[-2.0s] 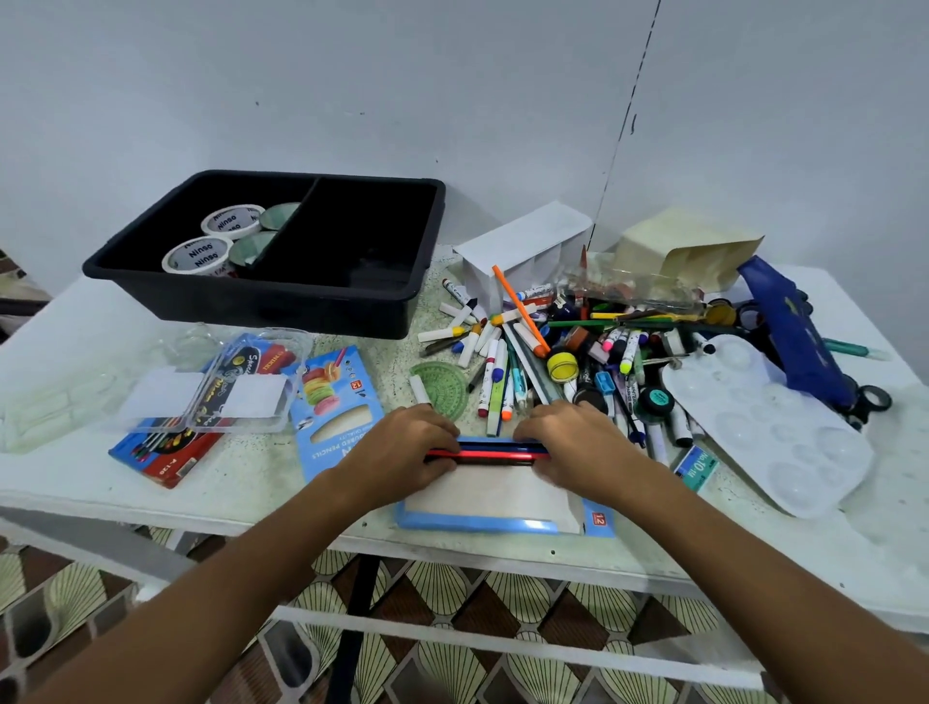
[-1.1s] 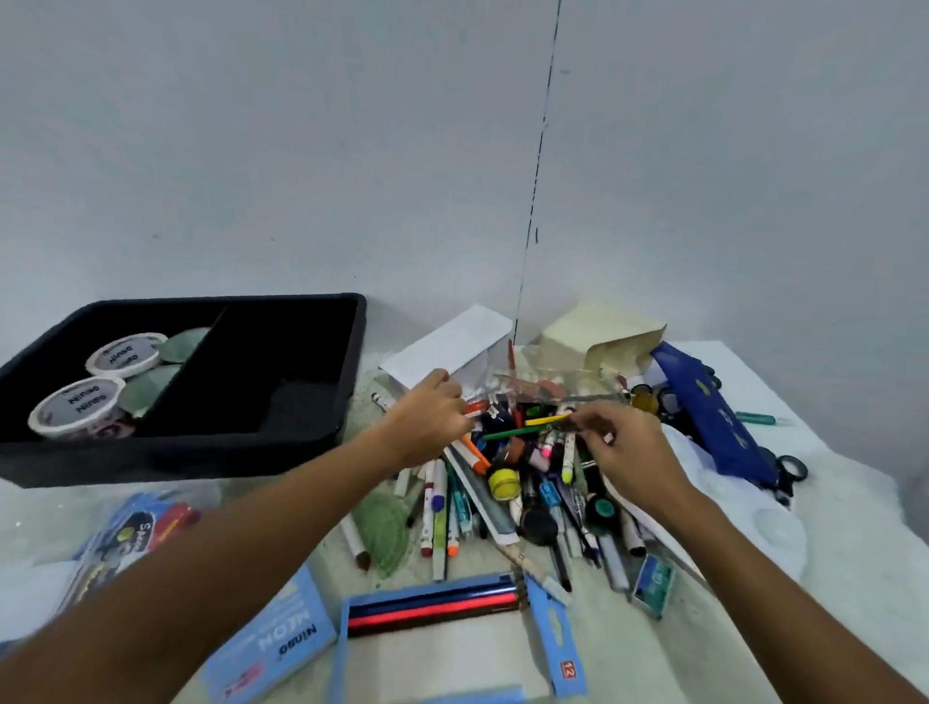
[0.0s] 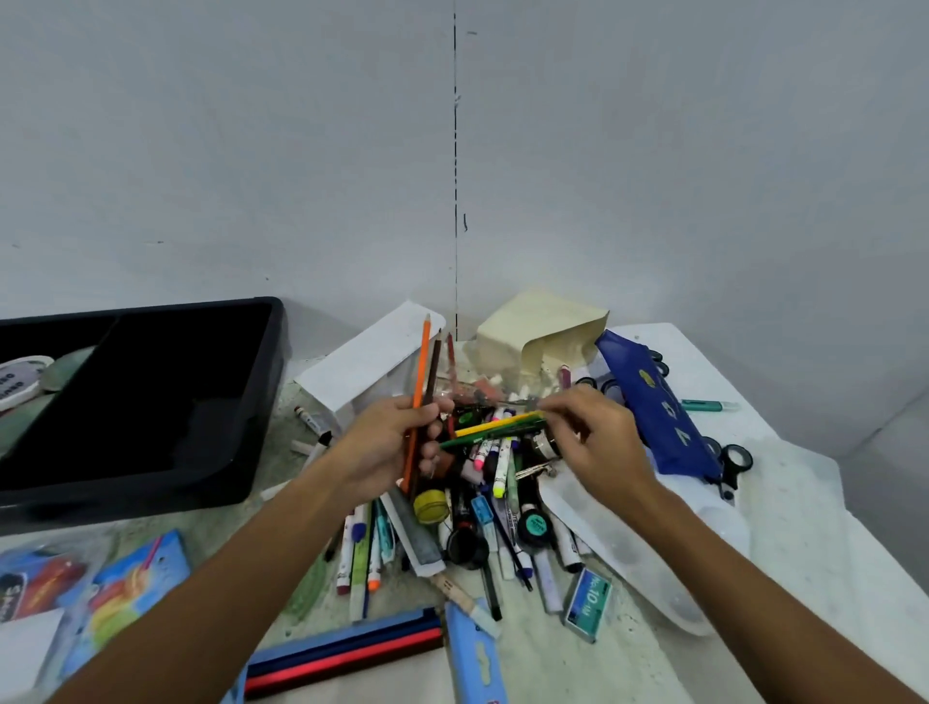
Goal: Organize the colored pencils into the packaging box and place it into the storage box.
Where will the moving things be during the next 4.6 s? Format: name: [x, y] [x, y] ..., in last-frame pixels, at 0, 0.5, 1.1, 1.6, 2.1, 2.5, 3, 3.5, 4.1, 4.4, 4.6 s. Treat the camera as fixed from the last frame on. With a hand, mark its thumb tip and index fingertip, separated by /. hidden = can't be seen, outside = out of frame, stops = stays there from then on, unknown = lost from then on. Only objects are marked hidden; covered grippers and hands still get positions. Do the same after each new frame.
bunch of orange, green, brown and yellow pencils: [422, 406] [434, 415] [320, 416] [357, 406] [390, 426] [390, 416] [413, 449] [437, 380] [426, 375] [441, 389] [447, 405]
clear plastic tray: [501, 392] [501, 392] [513, 380] [510, 368] [515, 383] stops
left hand: [436, 413]/[452, 413] [428, 446]/[418, 453] [338, 434]/[353, 422] [379, 419]/[389, 410] [427, 421]/[438, 437] [423, 426]/[440, 428] [446, 446]/[455, 481] [335, 397]/[401, 403] [345, 381]/[418, 387] [432, 443]/[453, 461] [443, 469]/[452, 497]
right hand: [552, 414]/[539, 409] [531, 435]/[519, 425] [504, 422]/[495, 400] [447, 410]/[443, 397] [414, 476]/[408, 484] [439, 394]/[439, 380] [402, 409]/[395, 403] [431, 343]/[420, 317] [408, 332]/[385, 324] [413, 342]/[391, 337] [418, 355]/[417, 345]

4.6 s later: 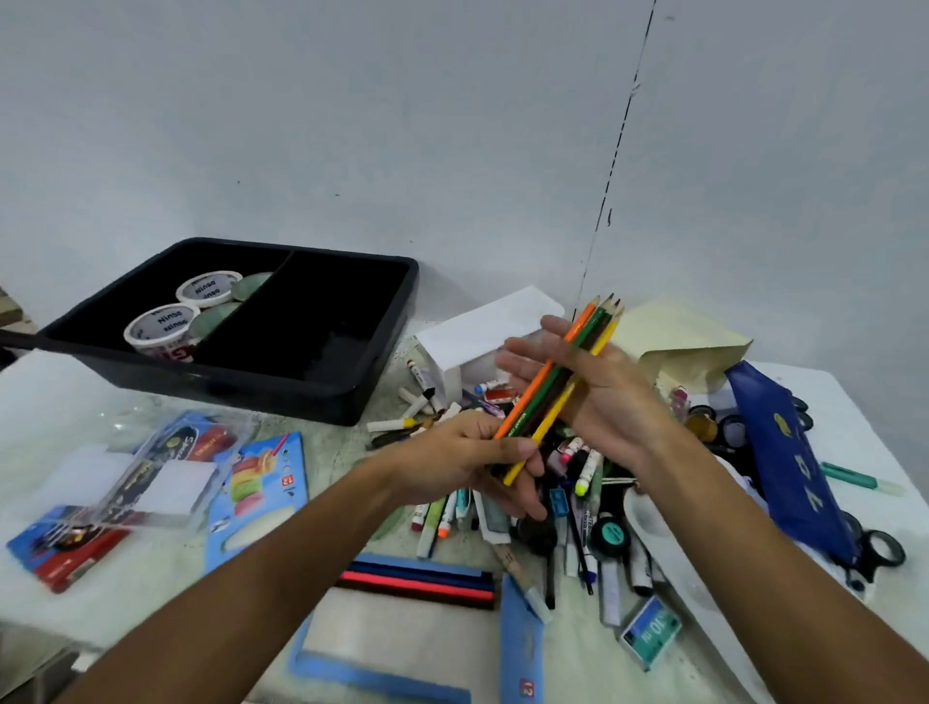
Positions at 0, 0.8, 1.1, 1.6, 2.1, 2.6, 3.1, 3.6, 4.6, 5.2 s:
bunch of orange, green, brown and yellow pencils: [556, 386] [370, 587] [334, 608] [381, 580] [384, 621] [378, 621] [386, 636] [391, 613] [402, 608] [402, 608]
left hand: [537, 446]/[538, 474] [312, 578]/[299, 602] [278, 583]/[272, 603] [292, 684]/[331, 599] [283, 672]/[303, 598] [282, 668]/[309, 588] [350, 648]/[370, 602] [354, 629]/[367, 596] [392, 611]/[411, 535] [551, 458]/[557, 405]
right hand: [540, 331]/[537, 325] [367, 594]/[358, 601] [324, 617]/[311, 624] [382, 600]/[372, 604] [382, 635]/[402, 614] [393, 609]/[380, 583] [417, 639]/[424, 596] [434, 619]/[427, 573] [431, 637]/[435, 580] [640, 466]/[640, 444]

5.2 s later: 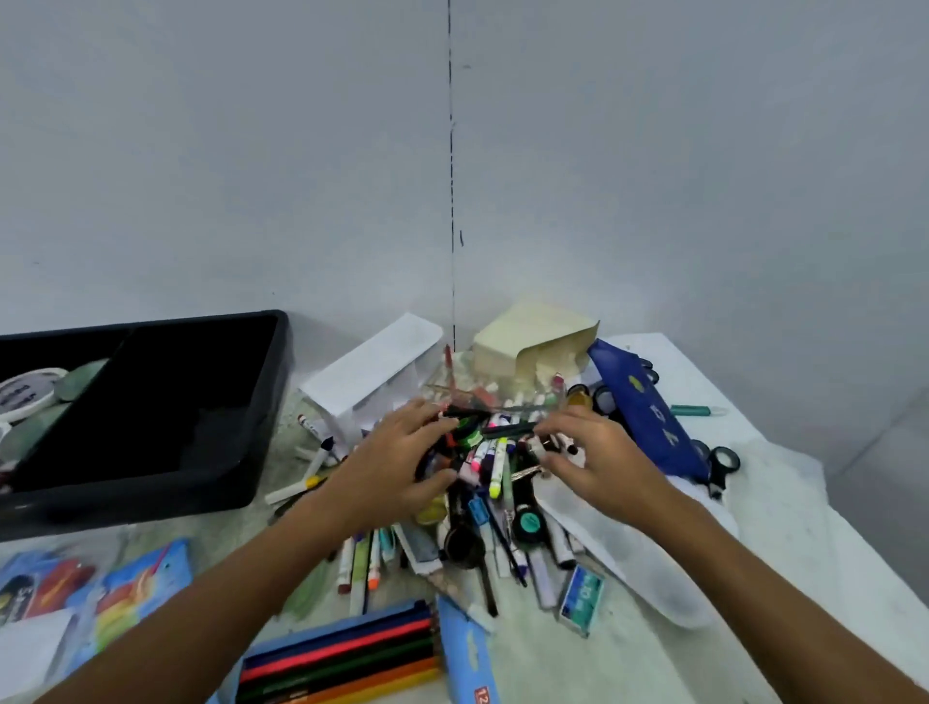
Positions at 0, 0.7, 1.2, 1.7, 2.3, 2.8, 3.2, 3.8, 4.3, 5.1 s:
bunch of black and red pencils: [501, 421] [501, 421] [501, 421] [542, 421] [536, 394] [482, 346] [504, 376] [423, 345] [435, 345] [350, 373]
clear plastic tray: [501, 398] [523, 403] [649, 412] [630, 389] [663, 402] [687, 413] stops
left hand: [460, 470]/[455, 418] [482, 406]/[480, 390] [518, 411]/[514, 390] [510, 432]/[504, 419] [501, 401]/[502, 403] [472, 379]/[476, 385] [499, 393]/[498, 400] [432, 385]/[436, 380] [476, 368]/[454, 376] [375, 383]/[377, 380]
right hand: [538, 452]/[533, 432] [527, 424]/[520, 382] [664, 449]/[677, 407] [616, 411]/[617, 386] [619, 393]/[603, 377] [561, 416]/[553, 412] [547, 387]/[543, 357] [548, 397]/[549, 401] [474, 323]/[476, 312] [438, 385]/[434, 365]

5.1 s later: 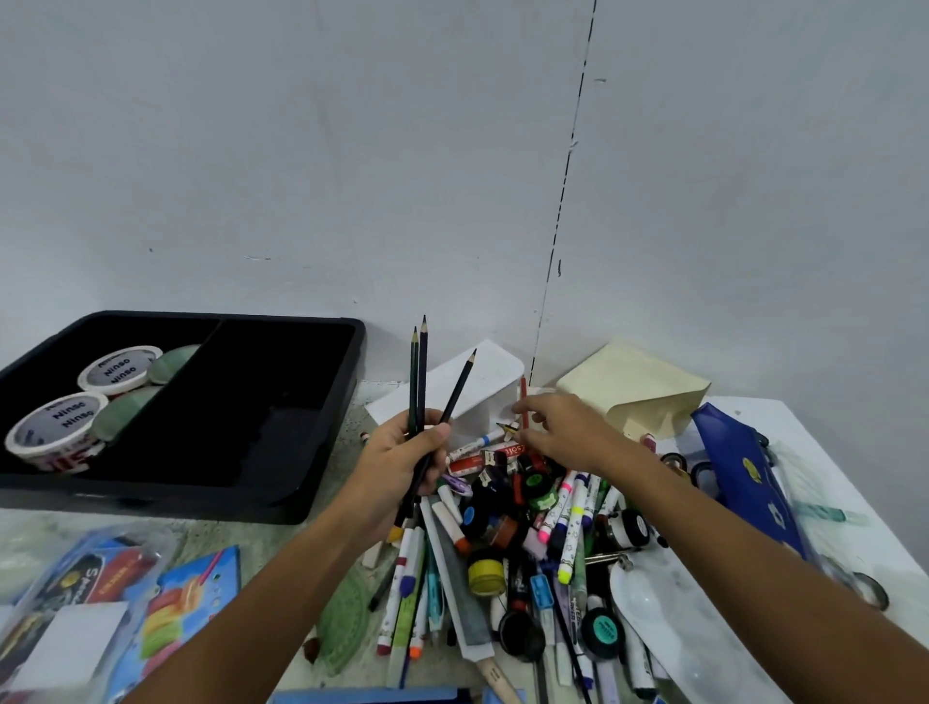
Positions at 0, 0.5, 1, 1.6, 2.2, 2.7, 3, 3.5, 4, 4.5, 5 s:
bunch of black and red pencils: [421, 414] [418, 407] [463, 414] [579, 421] [642, 401] [536, 434] [412, 526] outside outside outside outside
left hand: [447, 428]/[449, 425] [445, 420]/[446, 414] [477, 415]/[490, 413] [591, 421]/[607, 422] [522, 417]/[564, 443] [453, 456]/[482, 457] [424, 571]/[443, 584] outside outside outside outside
right hand: [512, 432]/[509, 407] [507, 440]/[509, 426] [549, 435]/[542, 415] [626, 434]/[618, 423] [627, 369]/[610, 361] [508, 409]/[490, 395] [396, 492]/[376, 471] outside outside outside outside

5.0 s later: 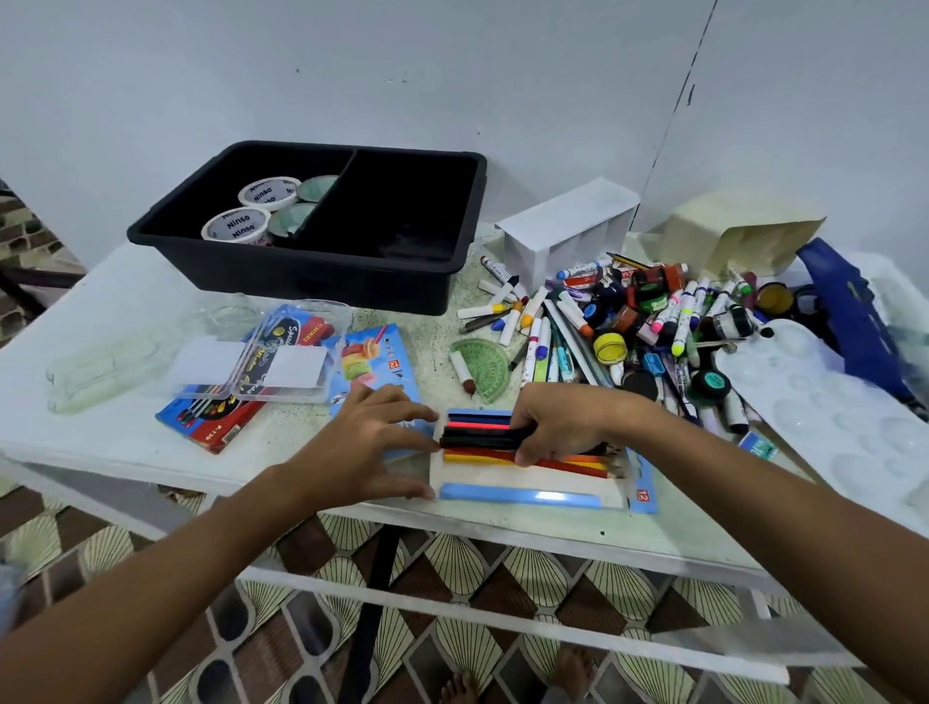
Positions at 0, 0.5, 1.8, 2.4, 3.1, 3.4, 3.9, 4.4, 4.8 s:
blue Ninso Neon pencil box: [373, 386] [373, 386] [373, 386] [373, 386] [373, 386] [373, 386] [388, 402] [417, 421] [426, 424]
bunch of black and red pencils: [520, 443] [509, 462] [532, 469] [528, 469] [506, 469] stops
left hand: [440, 488]/[437, 449] [439, 482]/[439, 448] [481, 460]/[492, 456] [485, 467]/[492, 458] [488, 482]/[485, 445] [421, 455]/[416, 405] [399, 487]/[414, 411] [444, 513]/[457, 431] [450, 500]/[505, 415]
right hand: [512, 459]/[530, 461] [514, 474]/[512, 461] [573, 457]/[559, 445] [560, 455]/[552, 450] [534, 480]/[533, 458] [494, 503]/[472, 415] [473, 508]/[448, 452] [524, 524]/[507, 471] [550, 531]/[521, 469]

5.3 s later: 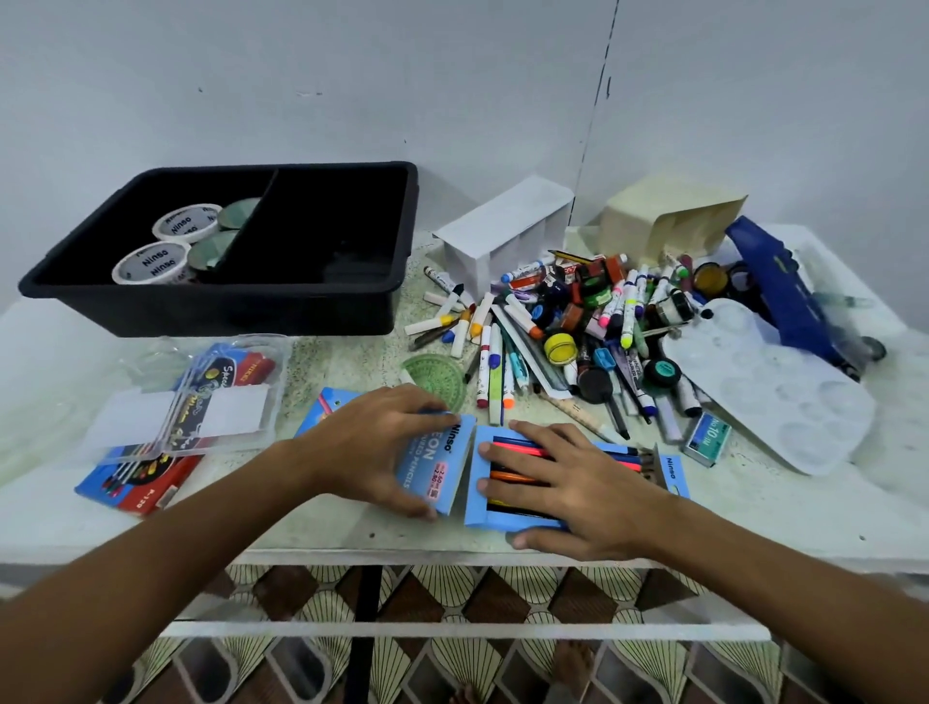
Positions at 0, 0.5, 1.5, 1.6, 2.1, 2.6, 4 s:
blue cardboard pencil tray: [575, 483] [546, 477] [476, 496] [462, 499] [455, 489] [439, 491] [445, 233]
blue Ninso Neon pencil box: [386, 450] [378, 461] [354, 484] [339, 486] [326, 485] [338, 485] [420, 369]
bunch of orange, green, brown and yellow pencils: [511, 482] [496, 480] [474, 494] [458, 497] [437, 488] hidden [421, 325]
bunch of black and red pencils: [523, 504] [503, 499] [473, 516] [457, 519] [436, 509] hidden [443, 327]
left hand: [446, 507]/[454, 416] [458, 516]/[453, 420] [439, 529]/[435, 435] [422, 529]/[421, 433] [411, 524]/[407, 432] [428, 531]/[416, 439] [426, 373]/[404, 281]
right hand: [509, 531]/[484, 478] [487, 535]/[489, 469] [467, 544]/[458, 438] [488, 539]/[472, 435] [492, 523]/[479, 483] [429, 521]/[431, 425] [483, 268]/[494, 222]

